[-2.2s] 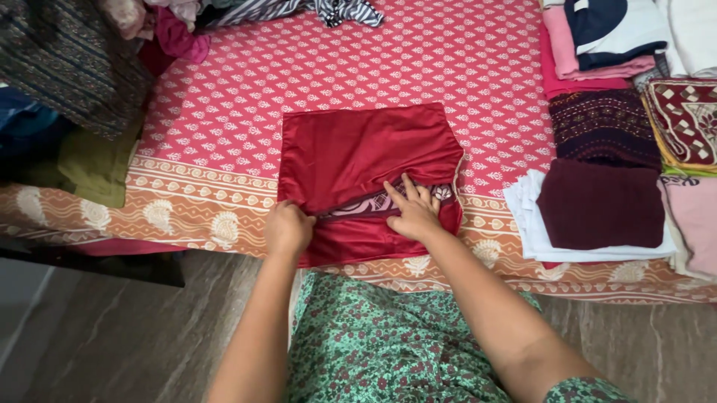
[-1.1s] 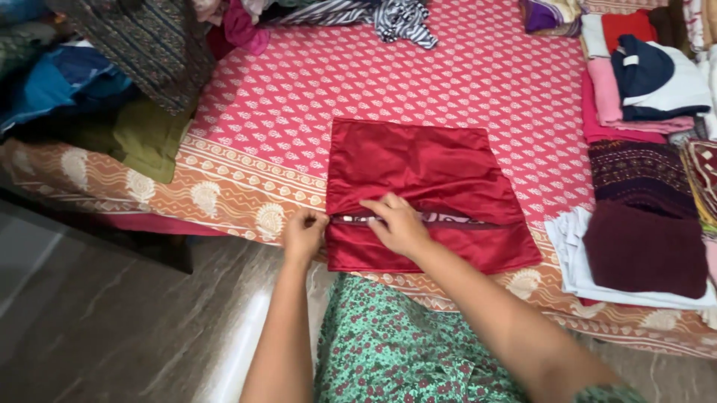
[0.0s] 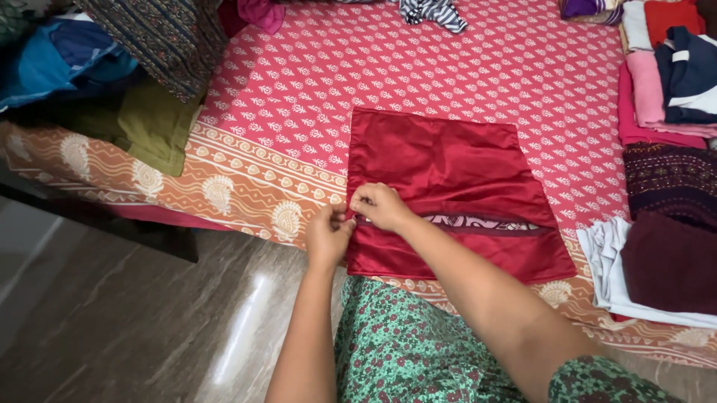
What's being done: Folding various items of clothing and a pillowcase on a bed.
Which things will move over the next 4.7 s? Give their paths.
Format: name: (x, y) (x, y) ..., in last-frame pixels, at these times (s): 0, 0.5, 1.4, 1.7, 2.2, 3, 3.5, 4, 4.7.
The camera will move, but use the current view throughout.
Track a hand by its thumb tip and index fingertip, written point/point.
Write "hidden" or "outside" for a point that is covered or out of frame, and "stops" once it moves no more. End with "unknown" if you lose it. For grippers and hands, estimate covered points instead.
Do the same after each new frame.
left hand: (353, 221)/(346, 212) (347, 213)/(349, 215) (344, 214)/(355, 202) (345, 218)/(355, 205) (357, 228)/(372, 217) (382, 216)/(396, 205) (385, 218)/(398, 208) (455, 228)/(457, 218) (449, 217)/(459, 215)
right hand: (354, 205)/(356, 204) (355, 223)/(368, 221) (372, 217)/(376, 221) (382, 223)/(385, 222) (401, 229)/(406, 228) (406, 234)/(410, 236) (455, 235)/(460, 238) (460, 245)/(467, 245) (458, 242)/(464, 241)

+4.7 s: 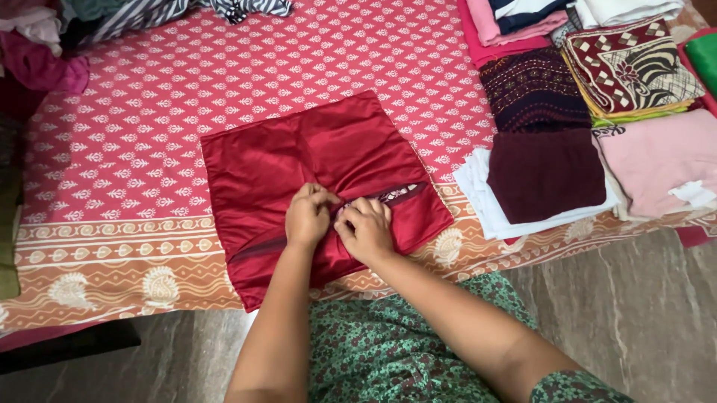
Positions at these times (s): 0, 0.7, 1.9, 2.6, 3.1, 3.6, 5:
red satin cushion cover with patterned front: (316, 190) (315, 192) (317, 192) (320, 196) (313, 203) (312, 205) (320, 195)
left hand: (324, 204)/(332, 198) (330, 221)/(337, 196) (330, 212)/(321, 206) (329, 243)/(328, 239) (331, 246)/(311, 217) (410, 204)/(412, 192) (244, 259)/(234, 258)
right hand: (337, 226)/(342, 222) (363, 210)/(366, 212) (439, 169)/(444, 164) (432, 188)/(424, 181) (405, 208)/(415, 174) (427, 201)/(437, 198) (419, 189)/(429, 168)

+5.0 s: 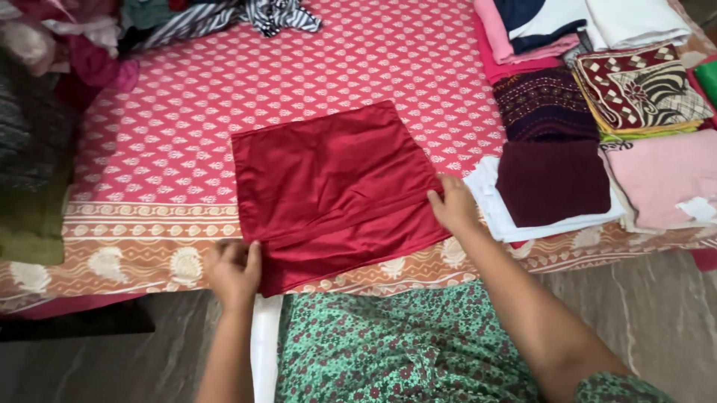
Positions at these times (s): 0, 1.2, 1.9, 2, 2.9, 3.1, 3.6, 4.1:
red satin cushion cover with patterned front: (336, 193) (276, 206) (276, 200) (276, 200) (259, 156) (259, 154) (265, 159) (317, 187)
left hand: (262, 246)/(253, 244) (256, 218)/(258, 224) (236, 246)/(249, 223) (238, 253)/(255, 224) (238, 186)/(227, 195) (243, 187)/(221, 194) (243, 191)/(221, 197) (269, 196)/(275, 203)
right hand: (429, 193)/(439, 174) (293, 190)/(289, 172) (348, 202)/(320, 195) (355, 213)/(321, 200) (301, 162)/(310, 150) (262, 187)/(263, 158) (299, 162)/(315, 133) (342, 184)/(354, 167)

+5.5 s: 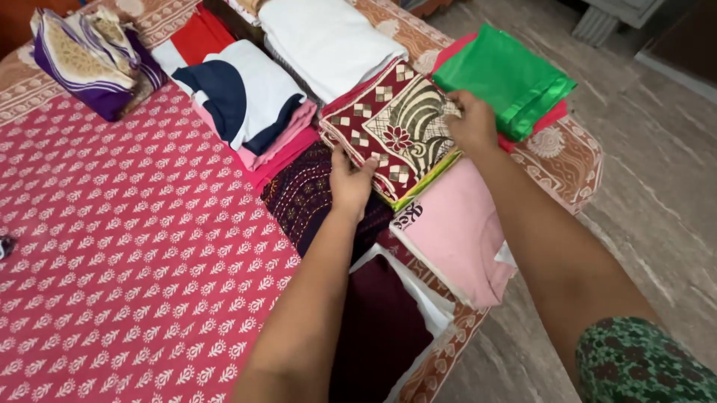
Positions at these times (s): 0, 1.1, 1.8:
red satin cushion cover with patterned front: (398, 129) (391, 178) hidden
left hand: (373, 160)/(344, 141) outside outside
right hand: (444, 120)/(448, 98) (285, 262)/(281, 241) outside

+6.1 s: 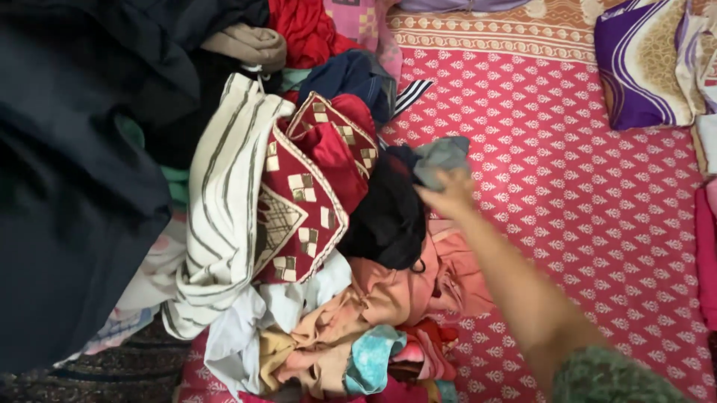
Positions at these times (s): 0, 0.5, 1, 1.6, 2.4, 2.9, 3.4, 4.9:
grey garment: (439, 160) (361, 215) (371, 216) stops
bunch of mixed colourful clothes: hidden hidden (304, 367) outside stops
right hand: (425, 170)/(427, 164) (317, 257)/(313, 241) (346, 360)/(339, 317) outside outside outside outside outside

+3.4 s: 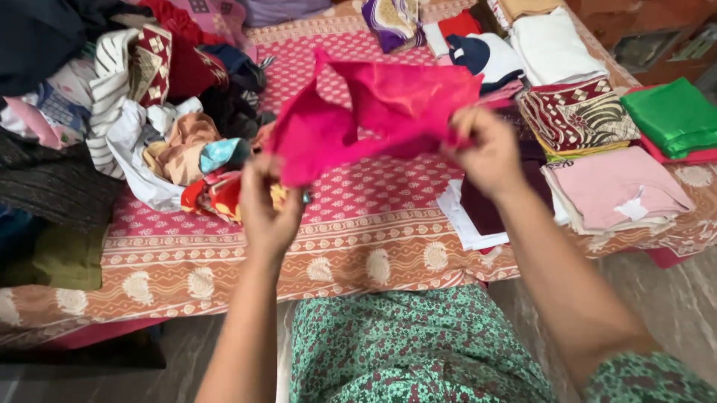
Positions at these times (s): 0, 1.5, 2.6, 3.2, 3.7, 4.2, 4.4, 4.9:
magenta blouse: (370, 112) (400, 219) (384, 161) (383, 189) (362, 213) (357, 213) (362, 214) (368, 206)
left hand: (296, 181)/(282, 167) (367, 172)/(368, 168) (315, 120)/(320, 102) (341, 228)/(349, 217) (360, 278)/(362, 265) (357, 279)/(357, 265) (352, 274)/(353, 263) (364, 230)/(359, 218)
right hand: (444, 148)/(459, 140) (405, 185)/(384, 166) (482, 162)/(492, 160) (484, 195)/(480, 187) (387, 207)/(375, 208) (397, 259)/(362, 236) (403, 256)/(369, 243) (388, 217)/(386, 226)

